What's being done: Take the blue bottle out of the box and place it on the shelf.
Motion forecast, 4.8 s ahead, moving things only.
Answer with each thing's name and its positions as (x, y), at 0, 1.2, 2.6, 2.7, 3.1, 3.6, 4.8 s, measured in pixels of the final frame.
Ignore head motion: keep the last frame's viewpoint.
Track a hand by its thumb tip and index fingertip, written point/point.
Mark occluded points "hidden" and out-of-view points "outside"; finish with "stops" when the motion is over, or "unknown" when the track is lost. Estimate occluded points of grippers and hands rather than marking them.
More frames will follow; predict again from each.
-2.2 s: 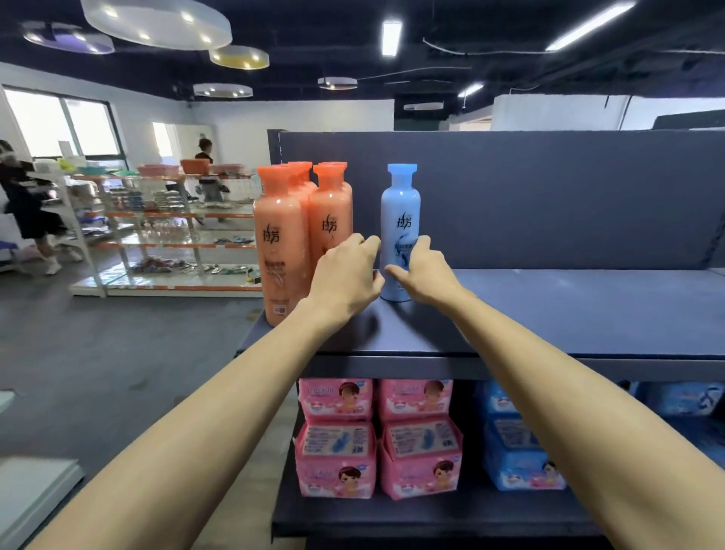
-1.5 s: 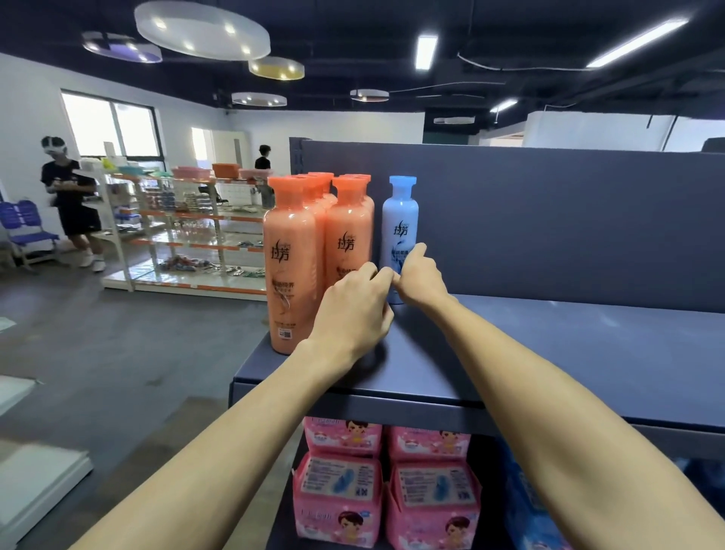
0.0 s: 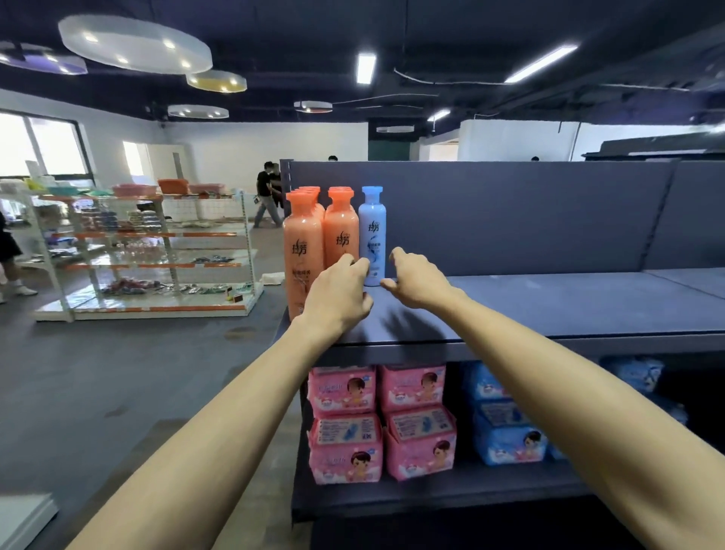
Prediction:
blue shampoo bottle: hidden outside outside outside outside outside (660, 299)
left hand: (365, 288)/(361, 274) outside outside outside outside outside (580, 210)/(570, 203)
right hand: (382, 281)/(397, 265) (575, 546)/(591, 536) outside outside outside outside (611, 195)/(630, 179)

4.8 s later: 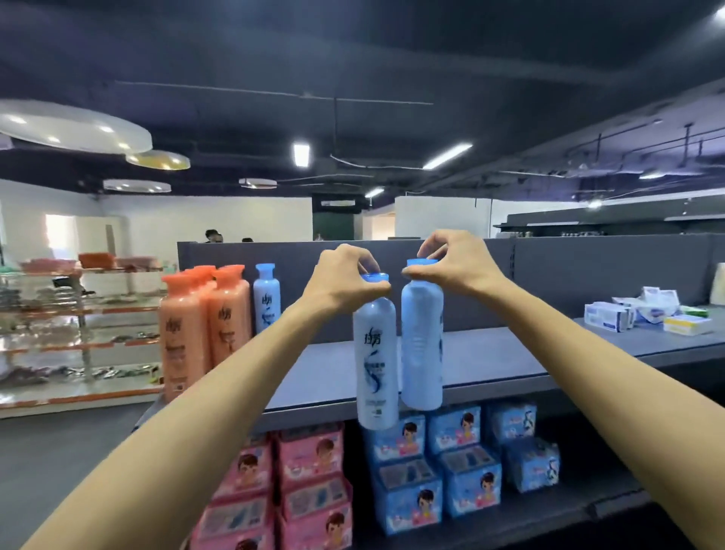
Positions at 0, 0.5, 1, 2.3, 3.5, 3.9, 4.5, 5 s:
blue shampoo bottle: (376, 354) (325, 310) (313, 321) (317, 322) (287, 318) (280, 314) (269, 307) (265, 307)
blue shampoo bottle: (421, 335) (366, 302) (353, 317) (356, 323) (330, 319) (321, 316) (308, 311) (302, 308)
left hand: (384, 286)/(380, 280) (339, 260)/(331, 260) (329, 270)/(318, 264) (333, 355)/(321, 309) (302, 347)/(274, 335) (290, 343)/(267, 334) (275, 343)/(253, 330) (269, 348)/(252, 333)
right hand: (407, 273)/(420, 261) (356, 260)/(375, 255) (342, 277)/(365, 272) (350, 354)/(368, 320) (325, 349)/(348, 336) (317, 344)/(338, 333) (305, 338)/(324, 329) (298, 336)/(317, 325)

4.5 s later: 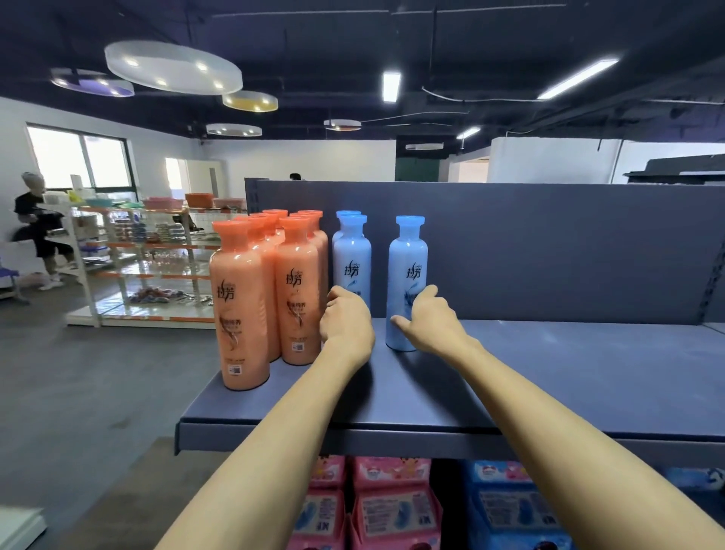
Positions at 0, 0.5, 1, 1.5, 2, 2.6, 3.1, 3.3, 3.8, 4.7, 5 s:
blue shampoo bottle: (406, 284) (397, 277) (391, 272) (386, 270) stops
left hand: (357, 318)/(331, 299) (349, 323)/(329, 301) (343, 325)/(327, 301) (344, 322)/(325, 299) (345, 317)/(326, 299) (352, 337)/(332, 310) (376, 329)/(373, 319) (402, 342)/(398, 335) (688, 445)/(678, 452) outside outside
right hand: (396, 317)/(422, 307) (386, 311)/(413, 299) (380, 305)/(405, 295) (374, 300)/(398, 291) (369, 300)/(395, 291) (401, 324)/(408, 313) (425, 319)/(445, 311) (451, 332)/(471, 316) (719, 427)/outside outside outside

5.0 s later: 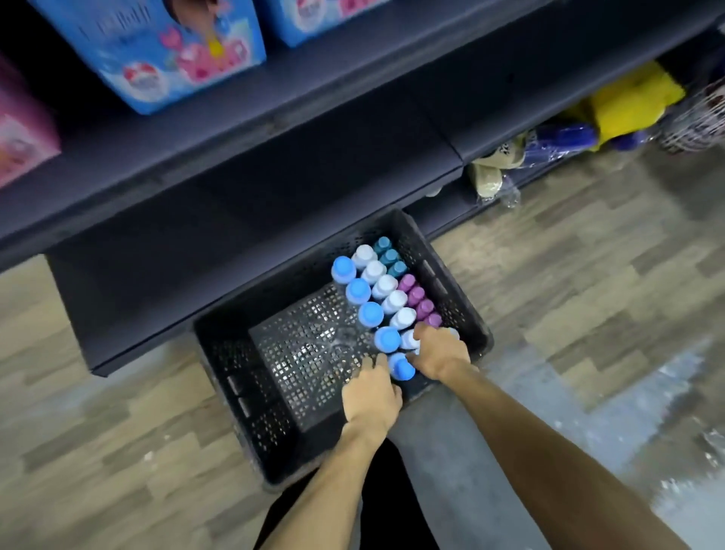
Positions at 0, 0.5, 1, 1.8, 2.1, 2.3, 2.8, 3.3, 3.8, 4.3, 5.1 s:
blue shampoo bottle: (386, 340) (389, 336) (389, 335) (334, 353) (268, 314) (210, 278) outside hidden hidden hidden hidden
blue shampoo bottle: (401, 366) (401, 364) (398, 364) (381, 349) (336, 310) (306, 256) hidden hidden hidden hidden hidden
left hand: (394, 384)/(383, 358) (379, 362)/(398, 327) (384, 351)/(396, 331) (328, 358)/(329, 329) (260, 316)/(262, 264) (183, 253)/(189, 180) unknown
right hand: (408, 353)/(418, 335) (399, 372)/(408, 352) (393, 371)/(404, 352) (371, 347)/(393, 327) (318, 284)/(361, 263) (256, 202)/(330, 169) unknown

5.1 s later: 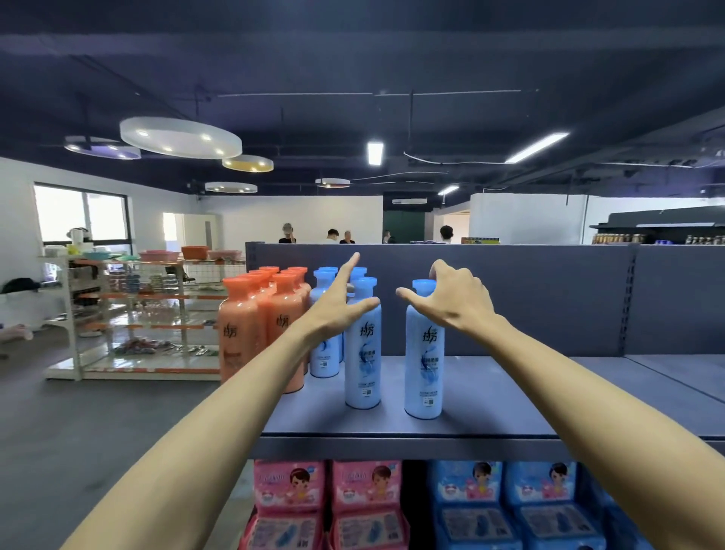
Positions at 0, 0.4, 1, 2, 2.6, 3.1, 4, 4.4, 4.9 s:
blue shampoo bottle: (362, 344) (363, 343) (349, 340) (317, 331) stops
blue shampoo bottle: (425, 349) (424, 349) (420, 347) (370, 335) (364, 330) (362, 326) (364, 323) (358, 327) (358, 327)
left hand: (379, 298)/(358, 256) (379, 345)/(347, 330) (363, 365)/(333, 352) (329, 358)/(301, 345) (327, 355)/(309, 348) (328, 355)/(311, 348) (328, 354)/(312, 348) (323, 352)/(314, 350) (325, 361)/(324, 349)
right hand: (400, 288)/(436, 284) (408, 351)/(447, 330) (406, 378)/(438, 365) (351, 363)/(381, 352) (345, 358)/(374, 346) (343, 353)/(371, 342) (341, 346)/(369, 337) (370, 371)/(388, 358) (427, 382)/(446, 368)

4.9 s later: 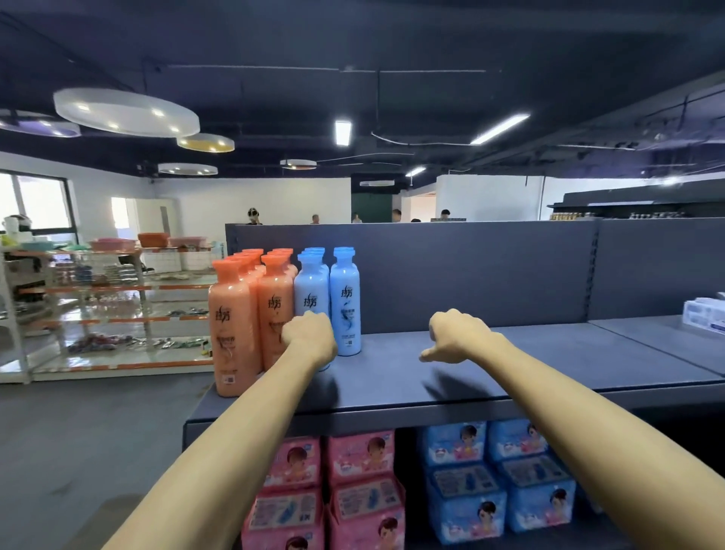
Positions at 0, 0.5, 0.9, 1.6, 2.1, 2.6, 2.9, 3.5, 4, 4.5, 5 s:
left hand: (322, 340)/(319, 328) (392, 340)/(386, 336) (495, 372)/(484, 376) outside outside outside outside outside outside outside outside
right hand: (423, 354)/(439, 339) (469, 356)/(481, 345) (552, 394)/(567, 395) outside outside outside outside outside outside outside outside

